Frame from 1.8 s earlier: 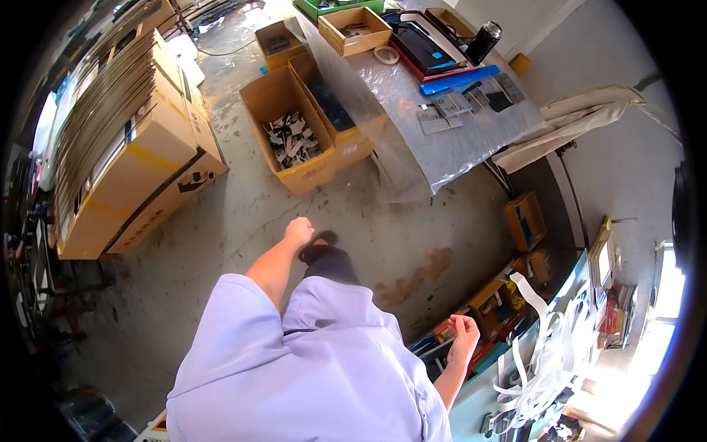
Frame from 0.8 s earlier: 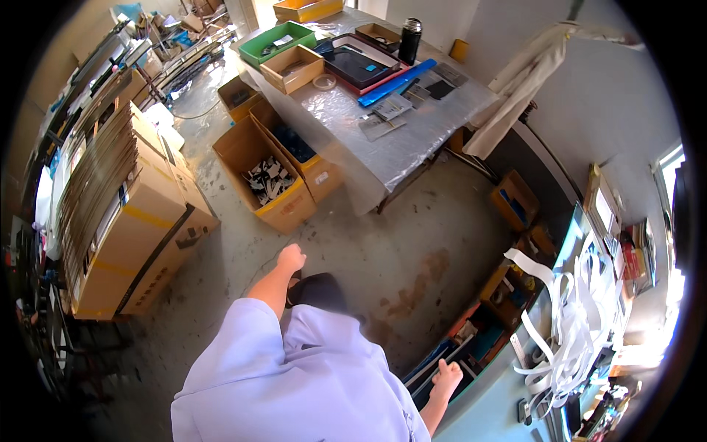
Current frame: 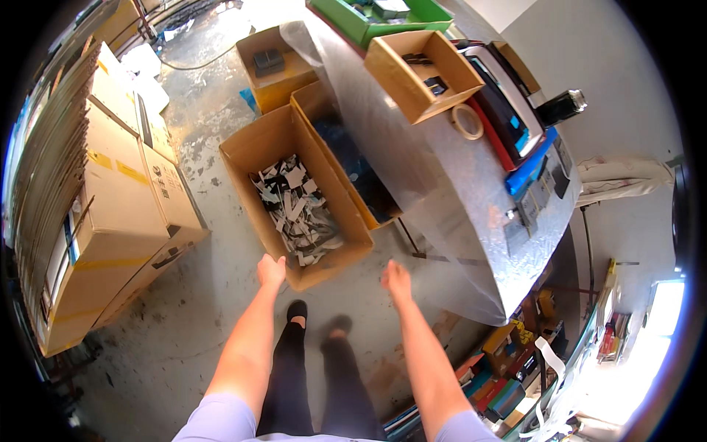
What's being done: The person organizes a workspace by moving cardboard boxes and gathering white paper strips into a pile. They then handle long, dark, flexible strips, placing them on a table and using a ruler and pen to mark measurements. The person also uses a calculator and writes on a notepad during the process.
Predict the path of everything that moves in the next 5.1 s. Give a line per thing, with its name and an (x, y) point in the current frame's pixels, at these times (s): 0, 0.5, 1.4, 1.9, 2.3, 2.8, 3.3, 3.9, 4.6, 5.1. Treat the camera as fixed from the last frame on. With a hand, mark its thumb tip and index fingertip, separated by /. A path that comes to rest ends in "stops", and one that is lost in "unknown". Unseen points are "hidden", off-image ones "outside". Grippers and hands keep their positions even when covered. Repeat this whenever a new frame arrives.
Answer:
cardboard box of white and black scraps: (294, 199) (253, 242) (215, 258) (215, 258) (215, 258) (215, 258) (215, 258) (215, 258) (233, 249) (275, 198)
cardboard box of blue plastic film: (348, 157) (341, 166) (300, 243) (330, 235) (301, 246) (309, 244) (337, 189) (349, 167) (326, 162) (326, 162)
left hand: (283, 258)/(275, 262) (221, 303)/(217, 300) (209, 313)/(188, 304) (284, 297)/(269, 277) (292, 292)/(273, 273) (293, 294)/(275, 276) (300, 237)/(293, 211) (271, 237)/(258, 218) (238, 330)/(234, 320) (257, 275)/(252, 261)
right hand: (388, 263)/(388, 267) (371, 234)/(371, 234) (313, 337)/(314, 343) (402, 272)/(422, 273) (376, 292)/(379, 295) (364, 314)/(364, 315) (389, 264)/(385, 264) (384, 239)/(387, 239) (307, 303)/(307, 296) (342, 260)/(344, 257)

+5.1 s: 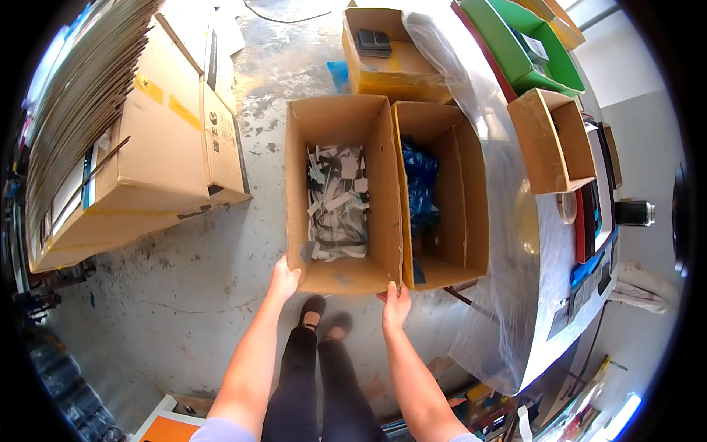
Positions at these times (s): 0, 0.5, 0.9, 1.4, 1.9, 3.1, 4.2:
cardboard box of blue plastic film: (440, 194) (447, 197) (434, 189) (425, 192) (425, 192) hidden hidden
left hand: (297, 272)/(295, 255) (307, 276)/(307, 257) (308, 279)/(309, 260) (287, 284)/(282, 283) (289, 327)/(294, 315) outside outside
right hand: (391, 285)/(392, 281) (427, 279)/(446, 273) (424, 278)/(443, 264) (401, 308)/(401, 309) (404, 435)/(401, 433) outside outside

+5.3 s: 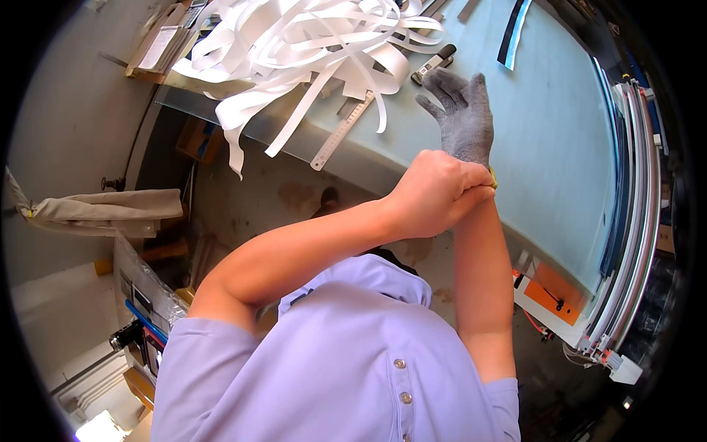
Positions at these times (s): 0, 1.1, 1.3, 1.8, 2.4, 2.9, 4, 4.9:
left hand: (486, 186)/(483, 180) (309, 97)/(302, 82) (315, 96)/(311, 92) (369, 149)/(359, 147) (437, 190)/(436, 180) (448, 174)/(444, 171) (452, 142)/(465, 125) (410, 88)/(410, 90)
right hand: (462, 77)/(442, 69) (458, 200)/(465, 219) (432, 189)/(434, 202) (389, 165)/(395, 150) (454, 188)/(448, 178) (499, 179)/(476, 168) (418, 175)/(423, 176) (339, 145)/(344, 137)

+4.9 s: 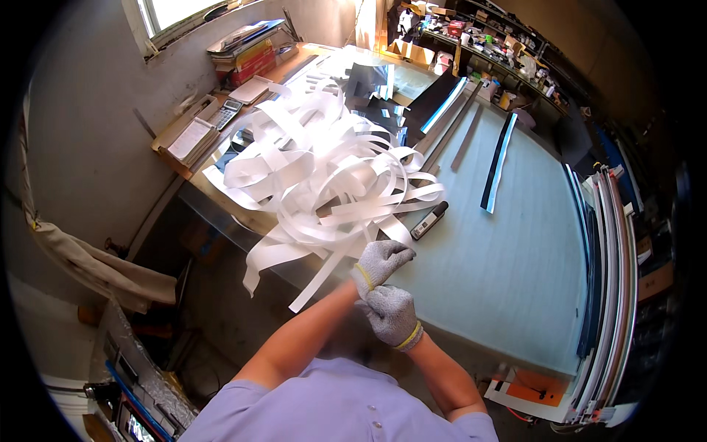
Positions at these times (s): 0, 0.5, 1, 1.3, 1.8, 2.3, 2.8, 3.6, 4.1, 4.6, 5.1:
bunch of white paper strips: (326, 177) (326, 177) (322, 174) (327, 173) (329, 165) (334, 166) (345, 164) (352, 168) (372, 163) (510, 226) (542, 311)
left hand: (412, 258)/(411, 255) (285, 274)/(268, 232) (289, 242)/(283, 230) (303, 228)/(304, 222) (362, 238)/(361, 229) (298, 178)/(275, 145) (342, 171)/(328, 145) (357, 195)/(360, 192) (389, 171)/(394, 166) (324, 256)/(323, 209) (344, 226)/(346, 222)
right hand: (361, 305)/(365, 299) (393, 254)/(407, 259) (368, 251)/(404, 235) (373, 238)/(389, 239) (357, 222)/(356, 221) (410, 196)/(421, 196) (396, 166)/(398, 176) (363, 160)/(368, 167) (415, 160)/(424, 156) (587, 257)/(587, 254) (559, 338)/(557, 340)

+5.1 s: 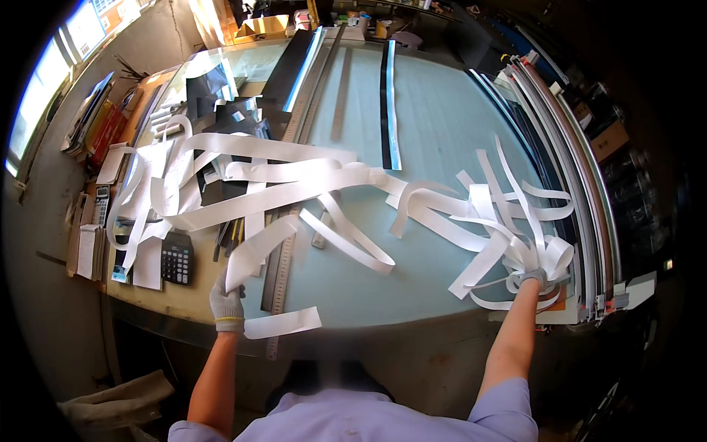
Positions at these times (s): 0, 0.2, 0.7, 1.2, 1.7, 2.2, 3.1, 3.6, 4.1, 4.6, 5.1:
bunch of white paper strips: (503, 230) (480, 232) (485, 228) (471, 219) (471, 219) (471, 219) (476, 215) (462, 212) (466, 224) (456, 201) (471, 216)
left hand: (238, 279)/(238, 271) (326, 191)/(326, 184) (403, 245)/(391, 214) (283, 205)/(290, 162) (278, 171)/(285, 131) (256, 116)/(255, 113) (357, 200)/(347, 183) (263, 197)/(236, 192) (291, 229)/(294, 224) (239, 273)/(234, 260) (152, 256)/(132, 234)
right hand: (534, 257)/(533, 257) (510, 259)/(510, 260) (533, 255)/(531, 258) (368, 271)/(391, 224) (354, 286)/(365, 262) (354, 271)/(359, 264) (532, 199)/(528, 194) (498, 226)/(519, 223) (298, 238)/(298, 213) (533, 179)/(532, 178) (497, 210)/(509, 200)

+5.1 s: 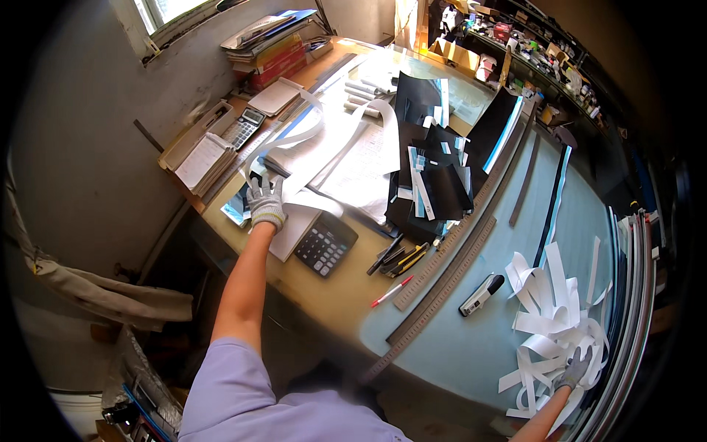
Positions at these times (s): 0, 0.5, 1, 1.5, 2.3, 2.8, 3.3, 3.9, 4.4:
bunch of white paper strips: (552, 331) (552, 331) (552, 331) (547, 343) (555, 338) (551, 337) (549, 341) (529, 328) (531, 348)
left hand: (288, 213)/(280, 180) (389, 210)/(390, 222) (443, 330)/(441, 323) (509, 374)/(514, 351) (560, 365)/(571, 335) (558, 374)/(563, 356) (551, 357)/(552, 349) (540, 341)/(546, 332) (548, 349)/(556, 339)
right hand: (579, 352)/(589, 348) (428, 312)/(425, 295) (466, 334)/(473, 320) (573, 394)/(584, 391) (571, 370)/(572, 372) (569, 365)/(562, 358) (555, 371)/(558, 359) (596, 362)/(600, 368) (561, 411)/(572, 389)

